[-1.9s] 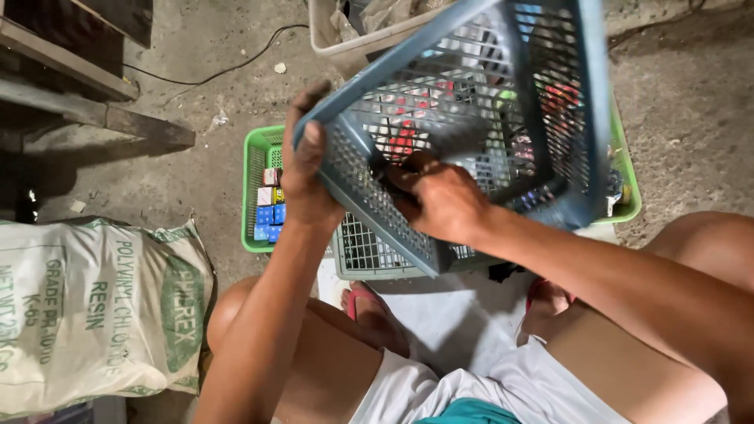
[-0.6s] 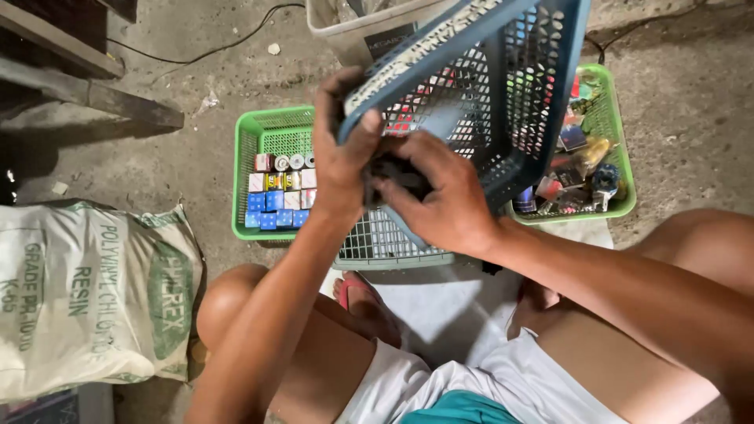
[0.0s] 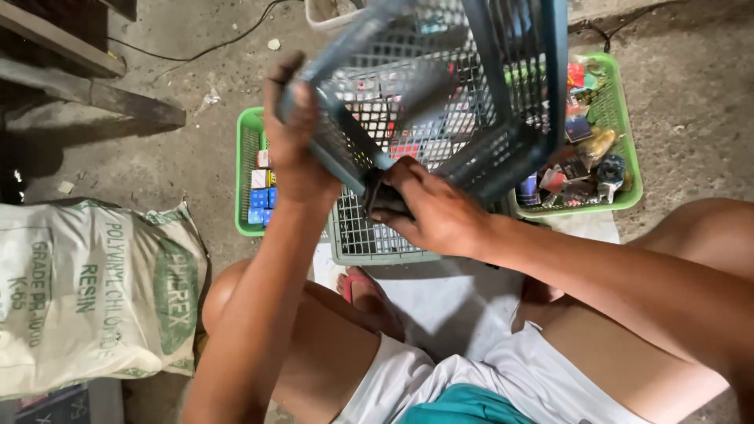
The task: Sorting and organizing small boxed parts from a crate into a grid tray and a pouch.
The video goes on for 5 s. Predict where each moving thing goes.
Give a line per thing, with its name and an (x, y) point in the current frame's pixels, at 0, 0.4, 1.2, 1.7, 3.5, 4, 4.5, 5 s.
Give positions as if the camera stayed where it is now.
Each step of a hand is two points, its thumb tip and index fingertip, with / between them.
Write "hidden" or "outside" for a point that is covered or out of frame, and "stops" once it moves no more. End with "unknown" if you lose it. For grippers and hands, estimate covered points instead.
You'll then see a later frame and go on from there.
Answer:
blue perforated plastic basket: (430, 82) (407, 93) (426, 95) (426, 89) (381, 65) (353, 74) (367, 87) (413, 40)
black cloth rag: (384, 196) (415, 182) (405, 179) (425, 185) (412, 162) (455, 114) (505, 81) (511, 85)
left hand: (304, 97)/(300, 57) (271, 98)/(272, 48) (269, 118)/(273, 56) (261, 122)/(251, 58) (223, 142)/(191, 66) (220, 126)/(193, 65) (239, 104)/(211, 29) (283, 108)/(272, 42)
right hand: (385, 218)/(388, 179) (437, 200)/(427, 191) (433, 210)/(437, 210) (459, 205)/(452, 203) (431, 180)/(430, 182) (461, 140)/(463, 115) (506, 63)/(511, 79) (539, 36)/(519, 45)

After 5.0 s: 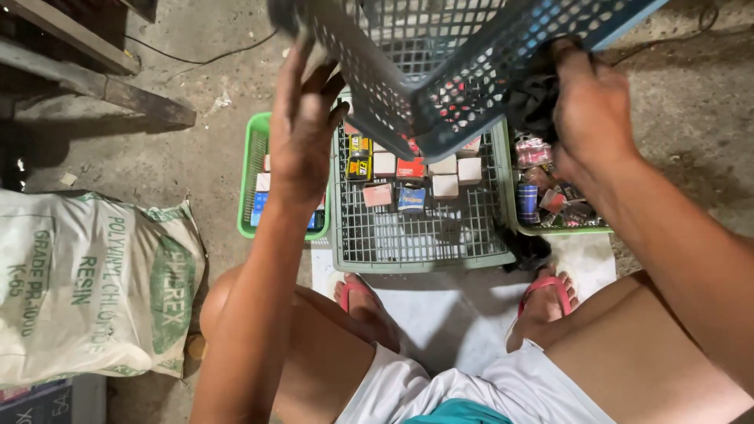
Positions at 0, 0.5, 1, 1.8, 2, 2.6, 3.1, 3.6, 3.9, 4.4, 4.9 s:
blue perforated plastic basket: (442, 47) (452, 67) (569, 132) (555, 132) (559, 137) (574, 136) (533, 114) (516, 102) (512, 93) (457, 78) (426, 73)
black cloth rag: (534, 97) (507, 185) (434, 104) (425, 119) (440, 112) (444, 110) (405, 151) (406, 178) (428, 208) (425, 210) (575, 34)
left hand: (313, 106)/(303, 42) (316, 95)/(305, 56) (405, 147)/(408, 93) (405, 153)/(405, 78) (410, 159)/(420, 69) (422, 161)/(427, 71) (365, 103)/(368, 86) (360, 98)/(351, 59) (351, 86)/(328, 31) (313, 82)/(290, 31) (269, 73)/(272, 44)
right hand: (565, 50)/(543, 58) (490, 153)/(495, 173) (441, 125)/(444, 112) (435, 143)/(437, 124) (441, 117)/(448, 111) (448, 118)/(444, 86) (418, 182)/(413, 160) (433, 193)/(412, 171) (432, 203)/(436, 206) (449, 219)/(442, 216) (591, 38)/(595, 9)

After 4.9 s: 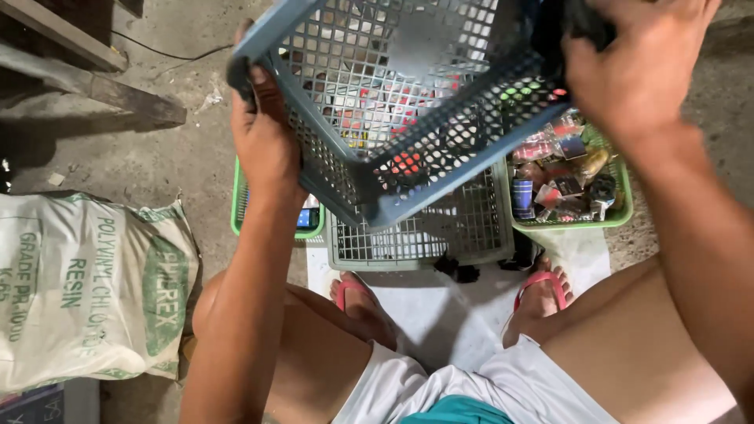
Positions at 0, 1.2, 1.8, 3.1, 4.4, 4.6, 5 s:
blue perforated plastic basket: (418, 71) (424, 147) (457, 147) (439, 129) (412, 107) (390, 95) (391, 97)
black cloth rag: (568, 29) (477, 126) (490, 62) (476, 88) (418, 192) (429, 220) (415, 199)
left hand: (257, 72)/(260, 42) (341, 115)/(343, 69) (363, 158)/(350, 58) (346, 140)/(322, 39) (303, 157)/(258, 53) (304, 146)/(248, 51) (307, 123)/(262, 52)
right hand: (584, 33)/(587, 4) (488, 135)/(482, 119) (480, 100)/(478, 44) (483, 144)/(490, 143) (443, 221)/(439, 223) (450, 234)/(445, 227) (435, 215)/(426, 215)

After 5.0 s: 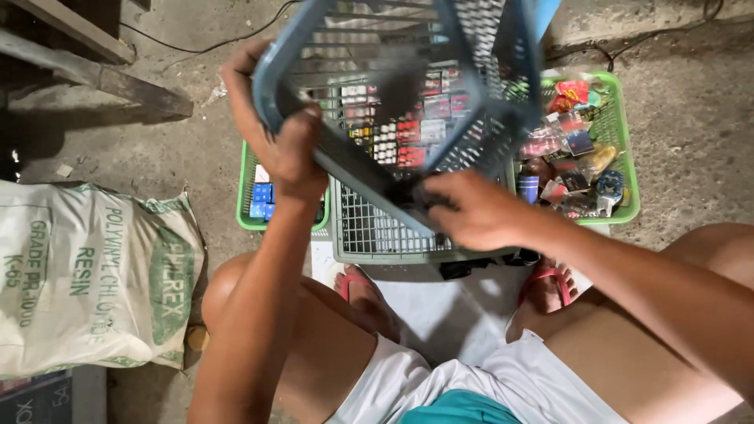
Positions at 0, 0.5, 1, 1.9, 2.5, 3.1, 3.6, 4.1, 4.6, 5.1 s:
blue perforated plastic basket: (403, 92) (413, 160) (441, 268) (431, 257) (429, 243) (440, 244) stops
black cloth rag: (422, 196) (532, 121) (551, 234) (505, 221) (502, 204) (512, 191) (481, 89) (411, 145) (521, 91) (535, 87)
left hand: (317, 117)/(274, 44) (282, 167)/(301, 158) (345, 308)/(362, 300) (363, 303)/(366, 299) (366, 281)/(368, 283) (402, 312)/(414, 309) (390, 263)/(396, 276) (429, 151)/(408, 88) (444, 146)/(422, 152) (373, 89)/(368, 88)
right hand: (442, 212)/(433, 212) (506, 125)/(528, 85) (496, 207)/(502, 202) (471, 200)/(472, 187) (468, 184)/(472, 171) (482, 174)/(487, 165) (488, 84)/(481, 66) (417, 116)/(394, 145) (568, 43)/(544, 53) (548, 53)/(537, 36)

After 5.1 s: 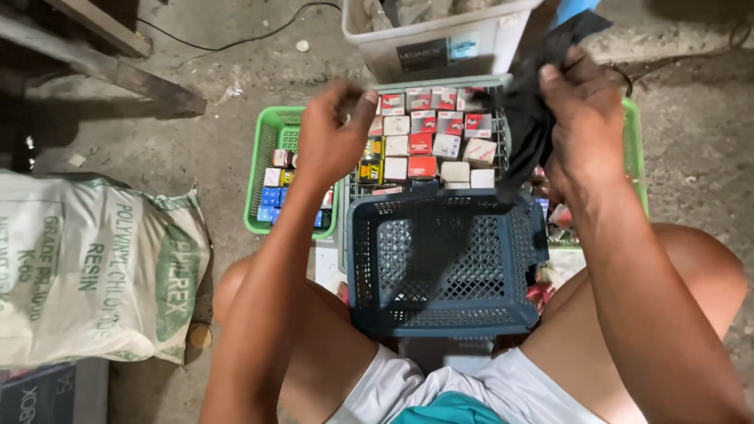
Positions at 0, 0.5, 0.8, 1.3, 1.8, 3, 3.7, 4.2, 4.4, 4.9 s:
black cloth rag: (533, 106) (459, 110) (467, 109) (457, 105) (465, 107) (437, 142) (411, 151) stops
small white cardboard box: (354, 103) (354, 103) (356, 88) (353, 83) (366, 45) (334, 93) (341, 131) (359, 140) (370, 138) (370, 135)
left hand: (374, 101)/(369, 99) (372, 108)/(353, 94) (372, 103)/(358, 95) (372, 103)/(355, 93) (386, 72)/(376, 48) (347, 122)/(378, 104) (357, 123)/(398, 126) (368, 122)/(395, 134) stops
right hand: (546, 74)/(536, 57) (485, 72)/(479, 78) (483, 66)/(477, 72) (478, 68)/(472, 74) (487, 76)/(481, 63) (452, 146)/(434, 140) (404, 187)/(409, 188) (403, 177)/(409, 180) (412, 163)/(417, 168) (412, 176)/(413, 179)

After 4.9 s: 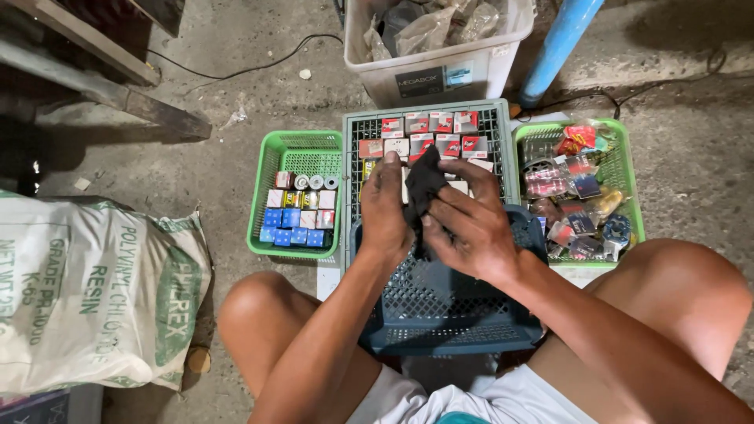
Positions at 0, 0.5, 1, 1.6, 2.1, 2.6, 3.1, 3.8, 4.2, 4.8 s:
black cloth rag: (424, 186) (440, 181) (468, 166) (471, 177) (466, 176) (473, 191) (491, 189) (459, 189) (460, 188) (457, 183)
small white cardboard box: (406, 185) (398, 175) (400, 158) (420, 190) (440, 213) (439, 213) (431, 200) (436, 192) stops
left hand: (384, 159)/(402, 167) (364, 143)/(395, 153) (405, 172)/(392, 157) (400, 167)/(423, 167) (425, 171)/(448, 181) (425, 178)/(444, 183) (404, 165)/(435, 174) (418, 170)/(443, 176) (417, 169)/(441, 176) (415, 172)/(439, 181)
right hand: (424, 210)/(425, 212) (437, 195)/(438, 198) (504, 159)/(488, 151) (484, 187)/(467, 187) (457, 189)/(452, 182) (447, 199)/(462, 204) (504, 157)/(493, 158) (435, 199)/(451, 191) (437, 193)/(452, 187) (436, 194)/(446, 181)

